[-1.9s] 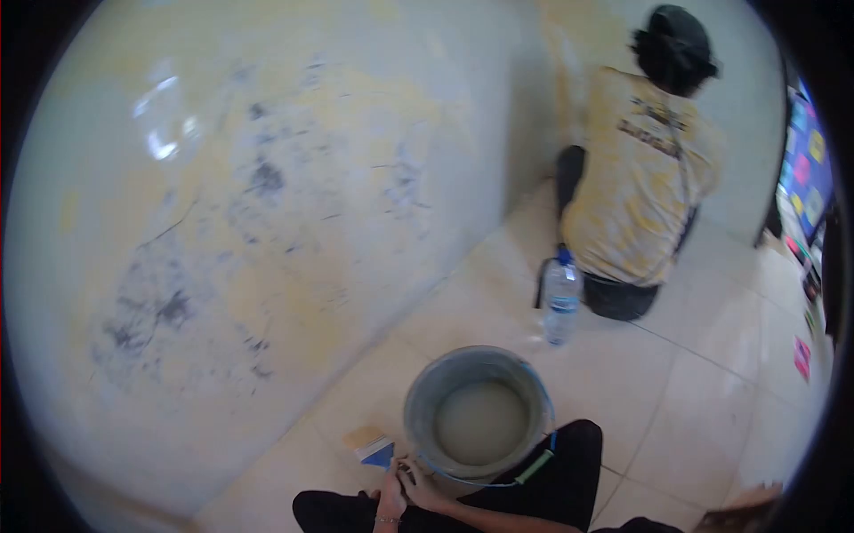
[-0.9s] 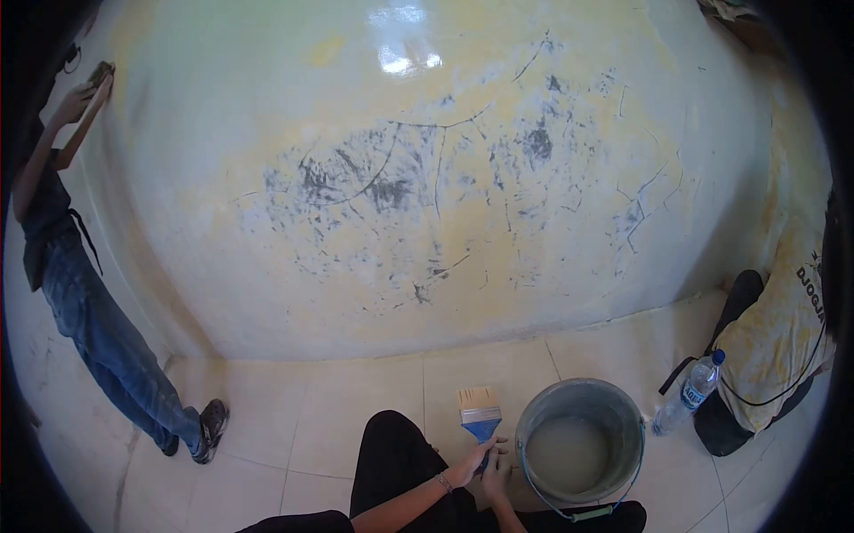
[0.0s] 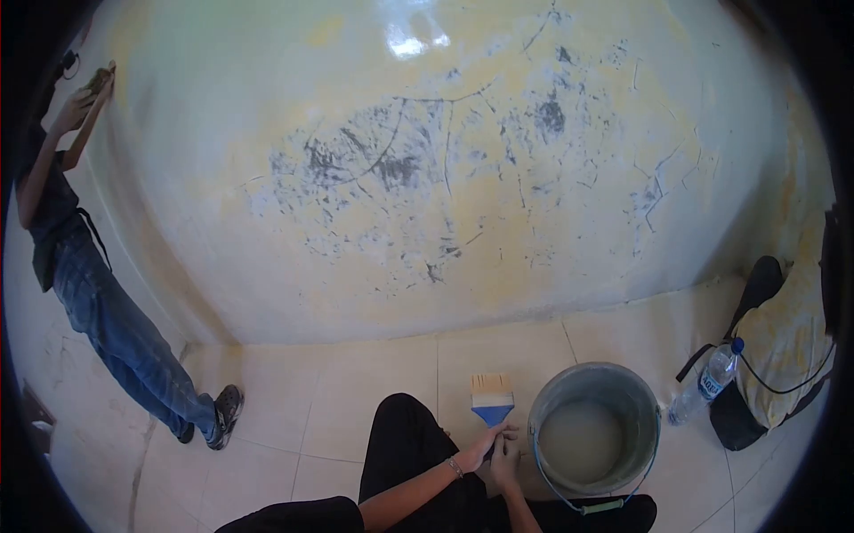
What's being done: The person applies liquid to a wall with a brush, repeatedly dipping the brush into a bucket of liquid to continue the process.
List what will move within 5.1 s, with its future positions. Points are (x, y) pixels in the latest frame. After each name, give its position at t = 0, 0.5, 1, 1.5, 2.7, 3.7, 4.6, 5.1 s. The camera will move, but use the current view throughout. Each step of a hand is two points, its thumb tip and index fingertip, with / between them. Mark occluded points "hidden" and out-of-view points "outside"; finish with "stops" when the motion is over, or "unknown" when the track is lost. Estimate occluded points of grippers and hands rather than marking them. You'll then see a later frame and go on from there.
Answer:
blue-handled paintbrush: (492, 408) (501, 408) (495, 415) (495, 410) (489, 418) (512, 354) (582, 355) (574, 367)
gray bucket with blue handle: (594, 432) (594, 432) (593, 427) (591, 420) (558, 365) stops
left hand: (506, 421)/(517, 429) (495, 414)/(494, 418) (550, 362)/(540, 378) (538, 357)/(551, 388) (467, 342)/(483, 356) (268, 483)/(278, 486) (345, 388)/(362, 393) (445, 365)/(447, 372)
right hand: (502, 434)/(496, 435) (495, 435)/(498, 438) (492, 434)/(500, 428) (500, 435)/(512, 432) (491, 440)/(494, 446) (532, 383)/(540, 385) (598, 346)/(599, 356) (584, 354)/(593, 354)

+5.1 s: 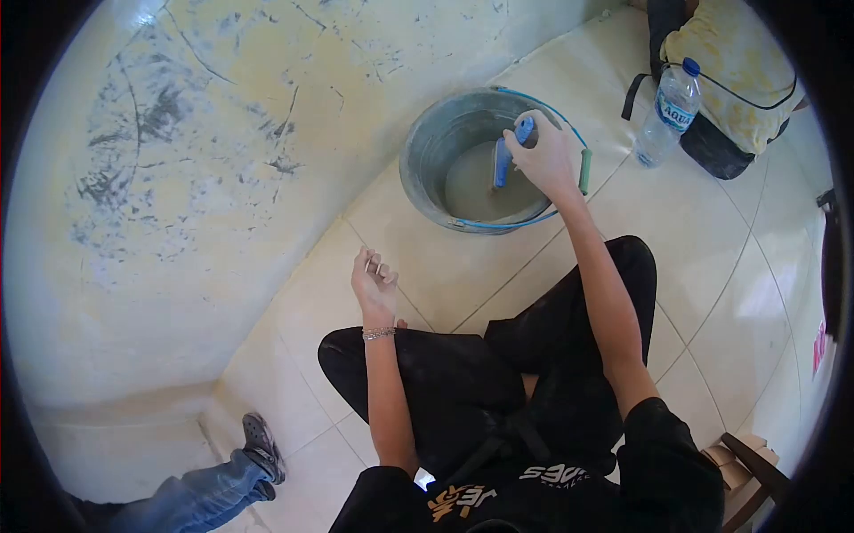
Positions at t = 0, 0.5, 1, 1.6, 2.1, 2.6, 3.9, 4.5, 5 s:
blue-handled paintbrush: (506, 156) (490, 149) (490, 145) (466, 145) (470, 145) (469, 146) (466, 145) (472, 145) (484, 129)
left hand: (362, 249)/(370, 255) (368, 247)/(377, 253) (370, 246)/(378, 252) (370, 245)/(379, 252) (375, 244)/(381, 251) (377, 245)/(382, 250) (427, 236)/(426, 204) (411, 244)/(420, 209) (404, 240)/(422, 212)
right hand: (508, 134)/(520, 128) (509, 129)/(516, 127) (507, 130)/(516, 134) (489, 136)/(488, 135) (492, 136)/(487, 137) (496, 138)/(491, 137) (493, 140)/(488, 137) (499, 132)/(496, 130) (506, 133)/(511, 129)

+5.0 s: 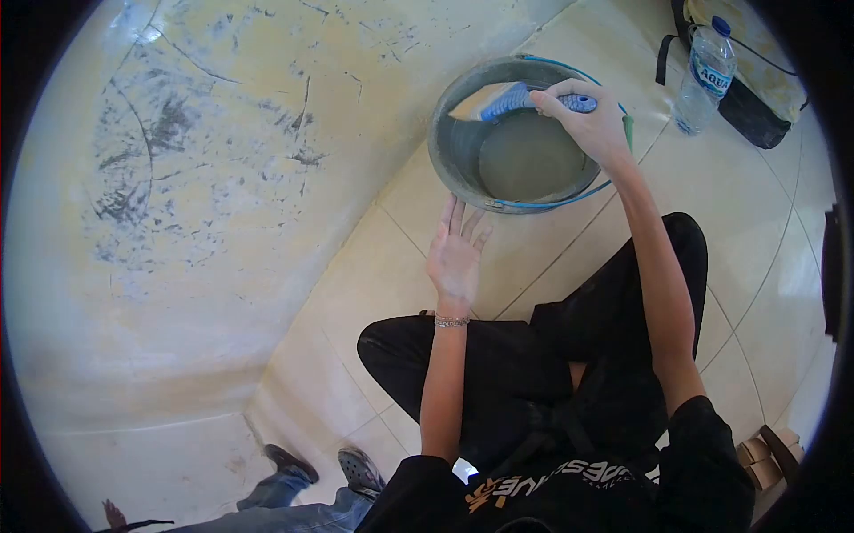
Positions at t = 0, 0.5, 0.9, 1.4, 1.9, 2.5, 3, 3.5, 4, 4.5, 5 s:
blue-handled paintbrush: (514, 100) (515, 127) (500, 130) (493, 134) (501, 127) (515, 124) (495, 131) (491, 132) (506, 123) (488, 135) (484, 136)
left hand: (438, 227)/(456, 195) (440, 228)/(457, 196) (450, 228)/(460, 195) (475, 230)/(462, 194) (469, 232)/(461, 195) (460, 231)/(460, 195) (488, 230)/(462, 193) (507, 239)/(469, 192) (500, 239)/(464, 198) (486, 236)/(450, 193) (502, 233)/(454, 188)
right hand: (539, 103)/(543, 99) (534, 119)/(533, 114) (525, 118)/(518, 117) (517, 126)/(507, 123) (523, 115)/(518, 116) (541, 104)/(537, 111) (522, 114)/(516, 115) (515, 115)/(517, 118) (531, 102)/(532, 108) (517, 113)/(516, 113) (514, 119)/(513, 121)

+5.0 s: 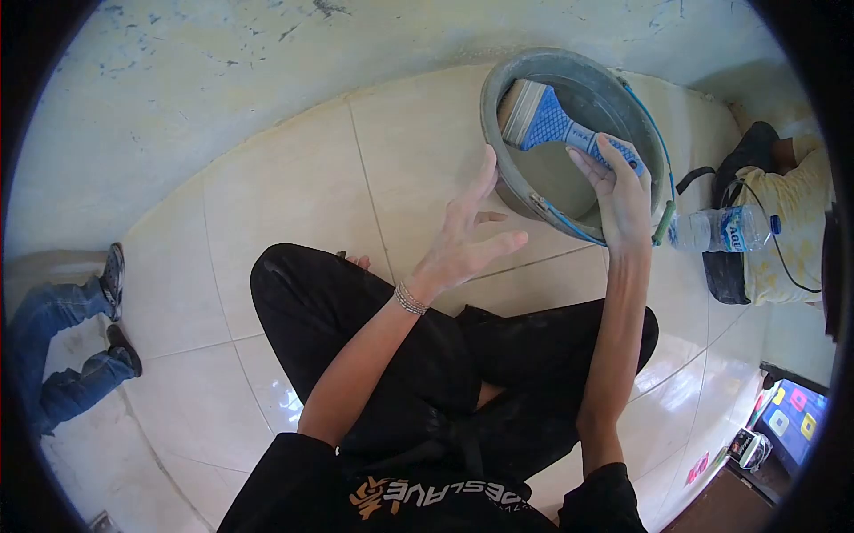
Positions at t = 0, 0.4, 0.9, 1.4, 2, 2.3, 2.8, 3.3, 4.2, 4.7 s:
blue-handled paintbrush: (559, 125) (557, 125) (560, 126) (604, 119) (556, 106) (431, 84) hidden (381, 97) (344, 9) (385, 62)
left hand: (524, 239)/(488, 149) (517, 239)/(495, 148) (508, 241)/(495, 147) (515, 217)/(468, 139) (478, 185)/(470, 180) (494, 201)/(478, 189) (489, 194)/(469, 179) (402, 168)/(467, 163) (375, 149)/(441, 130) (405, 152)/(454, 148)
right hand: (605, 140)/(598, 139) (602, 142)/(594, 137) (602, 141)/(595, 136) (652, 162)/(645, 147) (607, 200)/(580, 170) (452, 168)/(442, 122) outside (383, 96)/(387, 110) (352, 19)/(355, 43) (395, 73)/(396, 95)

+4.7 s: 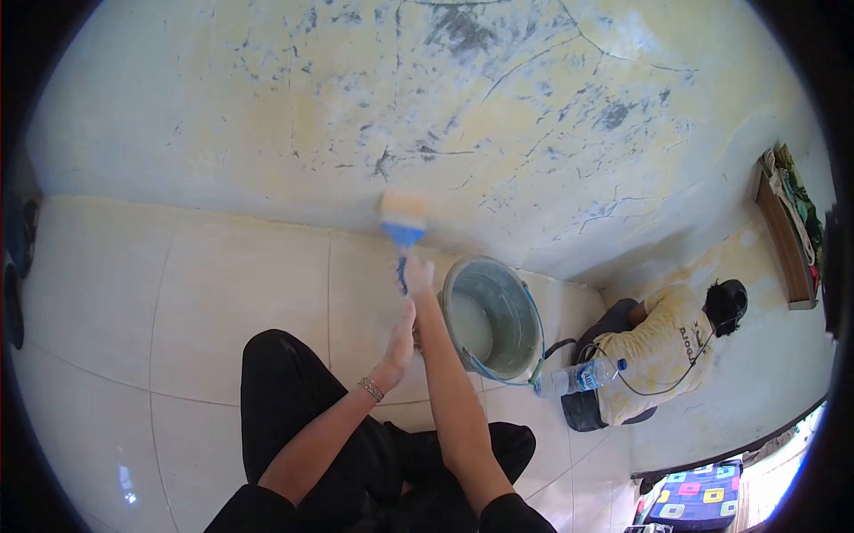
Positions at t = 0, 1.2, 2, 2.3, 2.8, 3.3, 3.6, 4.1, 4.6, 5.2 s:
blue-handled paintbrush: (403, 236) (424, 140) (364, 201) (456, 68) (369, 244) (477, 105) (405, 218) (460, 188) (403, 238) (501, 121)
left hand: (408, 305)/(426, 311) (397, 293)/(435, 306) (382, 295)/(415, 290) (379, 295)/(423, 299) (381, 306)/(414, 314) (390, 303)/(441, 312) (391, 306)/(395, 310) (404, 301)/(432, 295) (409, 316)/(431, 325) (411, 320)/(452, 326)
right hand: (405, 247)/(400, 262) (434, 149)/(423, 157) (363, 211)/(361, 216) (458, 76)/(435, 83) (371, 252)/(367, 265) (473, 118)/(454, 128) (405, 226)/(392, 247) (464, 201)/(451, 216) (403, 245)/(398, 264) (495, 141)/(477, 161)

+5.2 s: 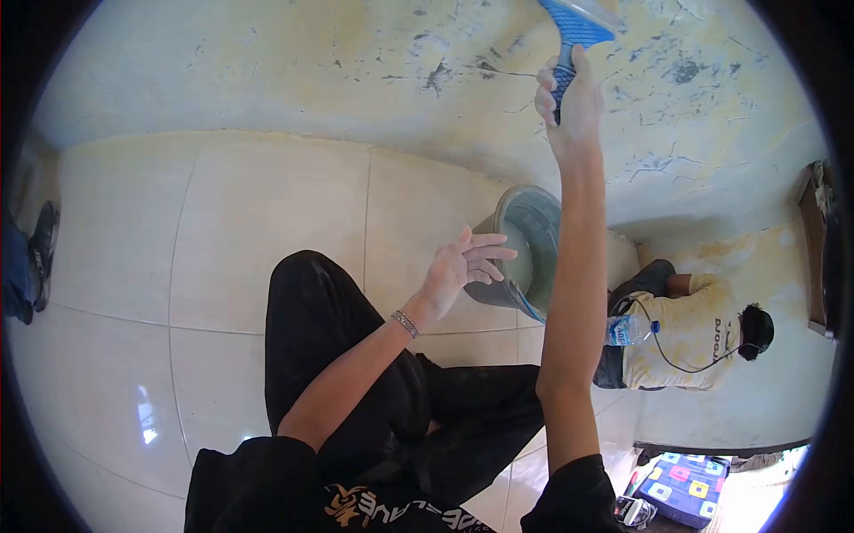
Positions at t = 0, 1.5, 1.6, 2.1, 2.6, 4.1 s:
blue-handled paintbrush: (576, 35) (485, 128) (463, 120) (382, 107) (458, 136) (363, 106)
left hand: (462, 226)/(503, 241) (415, 199)/(452, 204) (395, 204)/(440, 206) (381, 202)/(422, 212) (388, 208)/(429, 214) (407, 211)/(448, 226)
right hand: (569, 53)/(549, 69) (475, 135)/(479, 130) (448, 129)/(452, 125) (392, 122)/(396, 121) (452, 145)/(453, 144) (386, 127)/(387, 121)

